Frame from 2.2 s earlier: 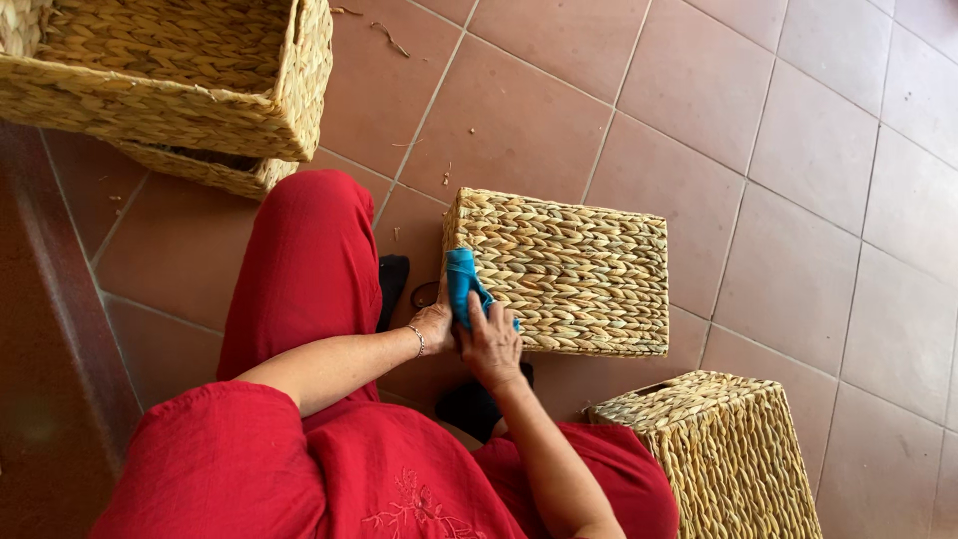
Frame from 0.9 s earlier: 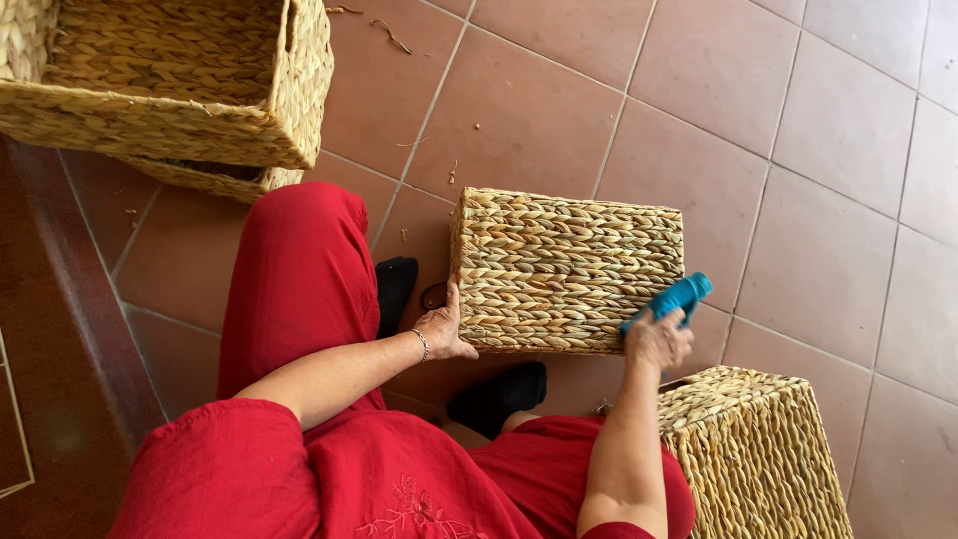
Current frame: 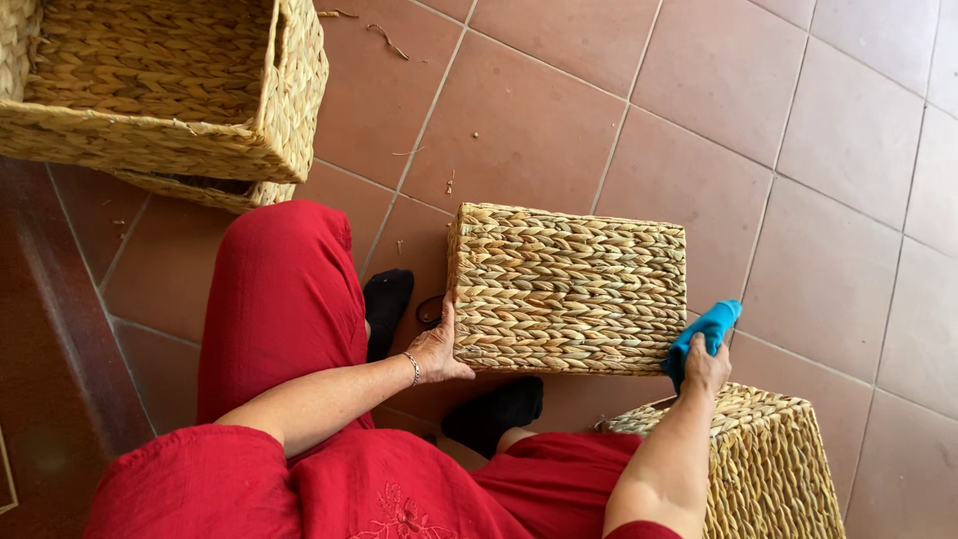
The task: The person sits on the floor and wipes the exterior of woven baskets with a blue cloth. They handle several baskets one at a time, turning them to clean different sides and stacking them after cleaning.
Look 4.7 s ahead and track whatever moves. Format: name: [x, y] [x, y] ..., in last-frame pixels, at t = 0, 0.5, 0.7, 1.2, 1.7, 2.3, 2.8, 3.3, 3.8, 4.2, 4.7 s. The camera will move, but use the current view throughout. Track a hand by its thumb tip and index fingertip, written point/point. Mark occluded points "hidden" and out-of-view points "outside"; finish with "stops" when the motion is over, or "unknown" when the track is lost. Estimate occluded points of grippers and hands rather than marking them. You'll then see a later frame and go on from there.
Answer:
blue cloth: [704, 334] [735, 318] [758, 312] [495, 255] [560, 250] [705, 285] [470, 276] [627, 292] [569, 288] [606, 296] [646, 271]
large woven basket: [569, 290] [570, 300] [563, 308] [566, 292] [580, 259] [574, 253] [544, 269] [512, 268] [515, 272] [535, 285] [568, 282]
left hand: [476, 377]/[444, 288] [469, 331]/[440, 258] [472, 309]/[436, 233] [463, 252]/[436, 207] [467, 209]/[460, 180] [468, 205]/[473, 166] [437, 221]/[444, 211] [418, 235]/[418, 217] [422, 242]/[419, 222] [437, 249]/[441, 231] [463, 237]/[459, 212]
right hand: [697, 320]/[716, 325] [732, 313]/[747, 311] [730, 314]/[763, 314] [514, 304]/[527, 279] [535, 284]/[566, 267] [672, 283]/[707, 293] [490, 320]/[497, 289] [597, 314]/[617, 312] [568, 329]/[574, 309] [568, 318]/[610, 308] [622, 296]/[654, 281]

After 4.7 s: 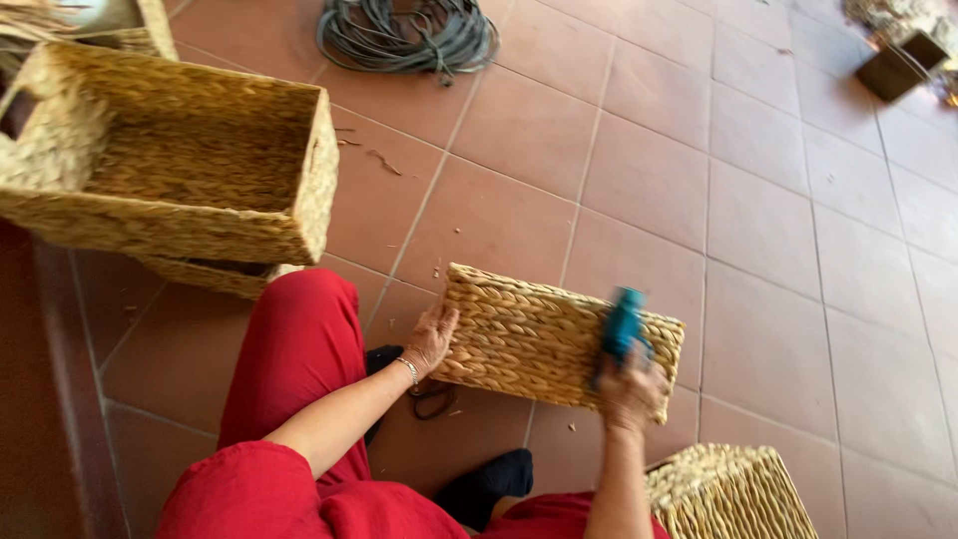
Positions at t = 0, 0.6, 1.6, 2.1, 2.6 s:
blue cloth: [623, 331] [684, 396] [692, 411] outside outside
large woven basket: [557, 341] [549, 363] [546, 382] [780, 537] outside
left hand: [463, 305]/[458, 285] [429, 328]/[429, 327] [457, 365]/[452, 347] [624, 391]/[656, 342] outside/[799, 535]
right hand: [606, 355]/[631, 339] [696, 362]/[689, 373] [693, 407]/[687, 402] outside outside

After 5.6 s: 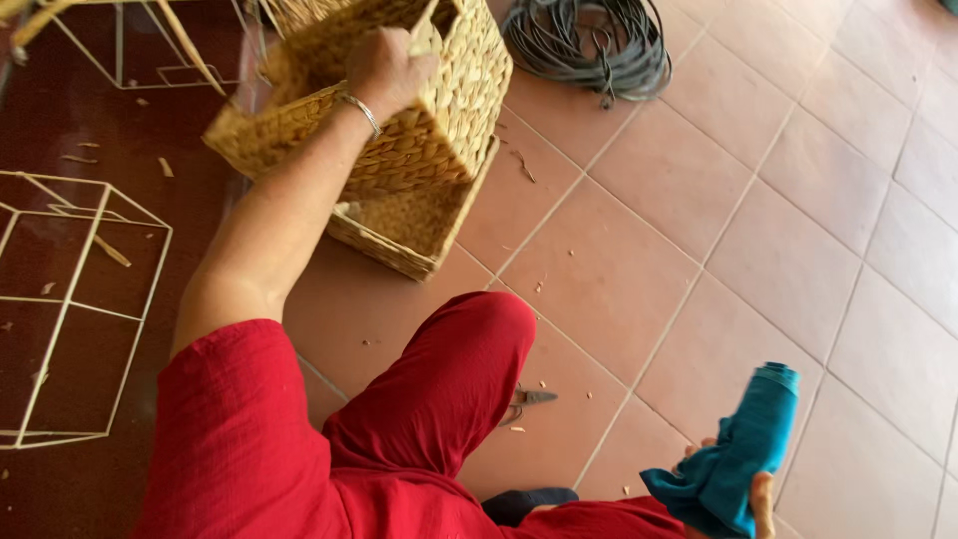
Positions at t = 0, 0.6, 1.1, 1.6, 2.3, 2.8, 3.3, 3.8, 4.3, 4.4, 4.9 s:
blue cloth: [737, 457] [698, 438] [710, 516] [645, 410] [657, 318] [775, 308] [607, 326] [761, 318] [708, 336] [777, 345] [721, 443]
woven basket with cut-out handles: [374, 97] [503, 184] [648, 281] [634, 385] [626, 362] [612, 360] [622, 354] [607, 356] [621, 358] [611, 359] [593, 335]
right hand: [773, 452]/[746, 427] [726, 446]/[699, 421] [723, 525]/[731, 506] [615, 464]/[668, 434] [628, 364]/[636, 327] [755, 312]/[774, 289] [600, 368]/[601, 334] [734, 333]/[751, 312] [699, 376]/[700, 350] [760, 363]/[776, 343] [722, 397]/[722, 385]

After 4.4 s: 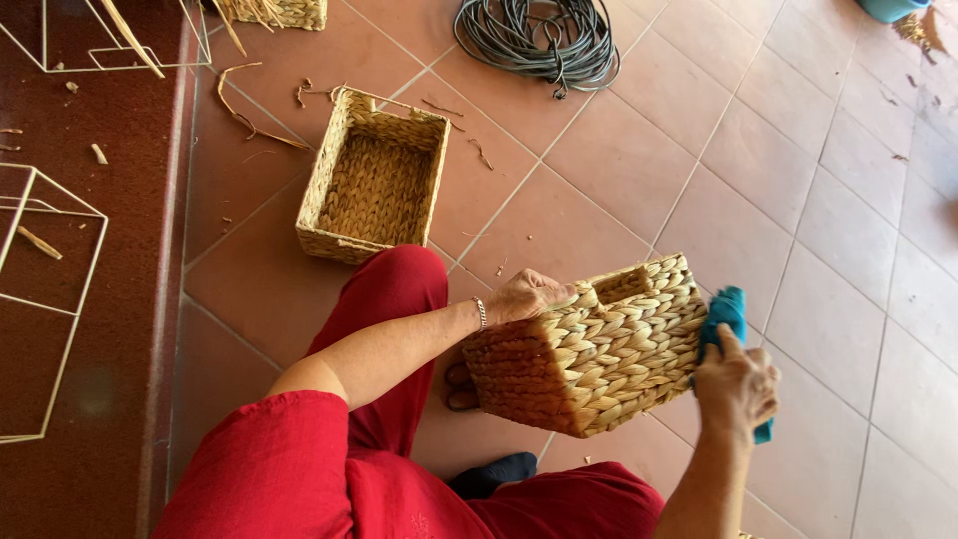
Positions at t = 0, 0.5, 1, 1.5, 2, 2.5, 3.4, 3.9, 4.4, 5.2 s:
blue cloth: [724, 329] [680, 417] [598, 351] [659, 392] [560, 305] [619, 314] [474, 286] [659, 347] [487, 282] [706, 460]
woven basket with cut-out handles: [584, 347] [567, 327] [476, 378] [527, 376] [582, 339] [559, 314] [549, 334] [541, 332] [564, 321] [518, 334]
left hand: [580, 288]/[582, 301] [485, 266]/[477, 256] [384, 359]/[404, 363] [453, 307]/[473, 310] [494, 256]/[484, 265] [483, 278]/[460, 246] [438, 284]/[449, 276] [456, 283]/[446, 271] [470, 256]/[469, 247] [441, 289]/[437, 279]
right hand: [711, 346]/[724, 327] [679, 377]/[679, 367] [613, 368]/[613, 339] [652, 429]/[667, 386] [546, 342]/[559, 315] [596, 328]/[610, 308] [469, 315]/[471, 280] [648, 367]/[656, 335] [486, 326]/[482, 288] [707, 463]/[740, 452]

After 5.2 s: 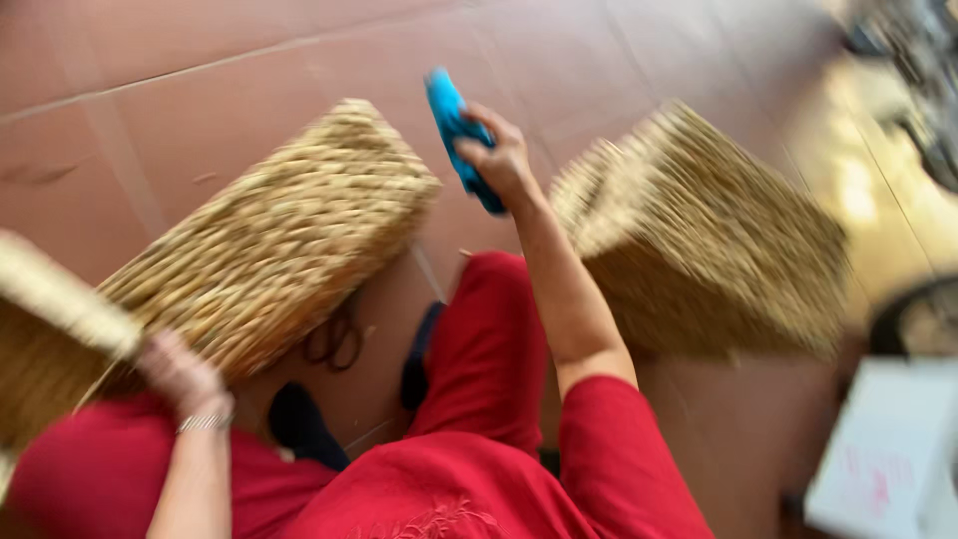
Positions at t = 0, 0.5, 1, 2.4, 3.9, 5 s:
blue cloth: [461, 138] [515, 126] [575, 112] [268, 335] [427, 130] [317, 276]
woven basket with cut-out handles: [269, 247] [265, 253] [260, 258] [319, 219] [329, 246] [375, 209]
right hand: [463, 139]/[468, 101] outside [574, 130]/[597, 92] [322, 359]/[259, 312] [405, 172]/[431, 121] [360, 298]/[334, 251]

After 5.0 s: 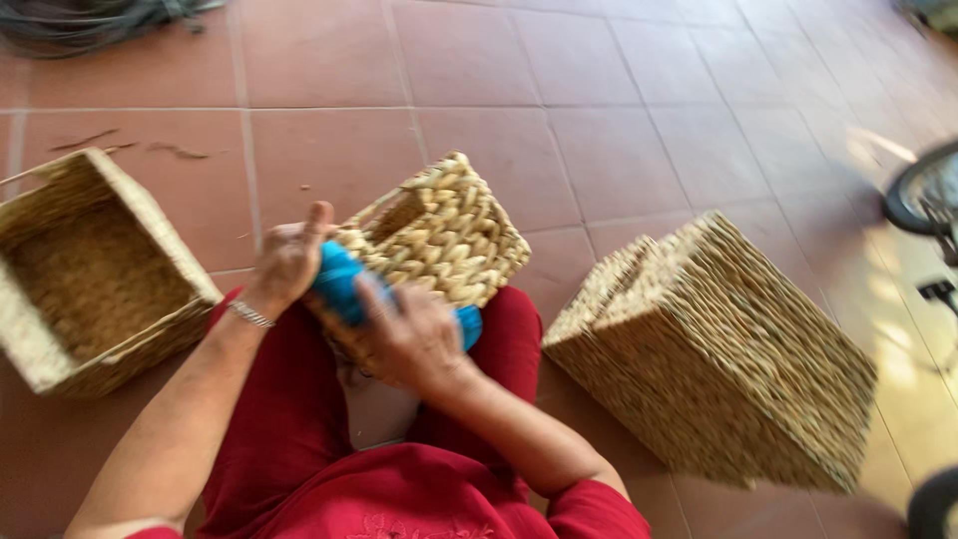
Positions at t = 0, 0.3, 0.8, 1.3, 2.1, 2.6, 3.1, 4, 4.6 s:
blue cloth: [352, 287] [510, 165] [356, 276] [442, 198] [436, 188] [477, 178] [438, 191] [444, 294] [546, 232]
woven basket with cut-out handles: [419, 255] [414, 261] [424, 243] [400, 248] [398, 249] [392, 244] [336, 277] [257, 276] [389, 257]
left hand: [322, 208]/[330, 236] [358, 212]/[359, 236] [349, 202]/[346, 224] [316, 183]/[325, 228] [299, 194]/[308, 238] [319, 215]/[326, 228] [239, 243]/[236, 248] unknown
right hand: [379, 320]/[373, 271] [495, 183]/[527, 149] [375, 310]/[374, 261] [431, 243]/[451, 194] [430, 232]/[448, 190] [474, 205]/[490, 166] [445, 206]/[441, 189] [437, 256]/[430, 271] [541, 227]/[545, 223]

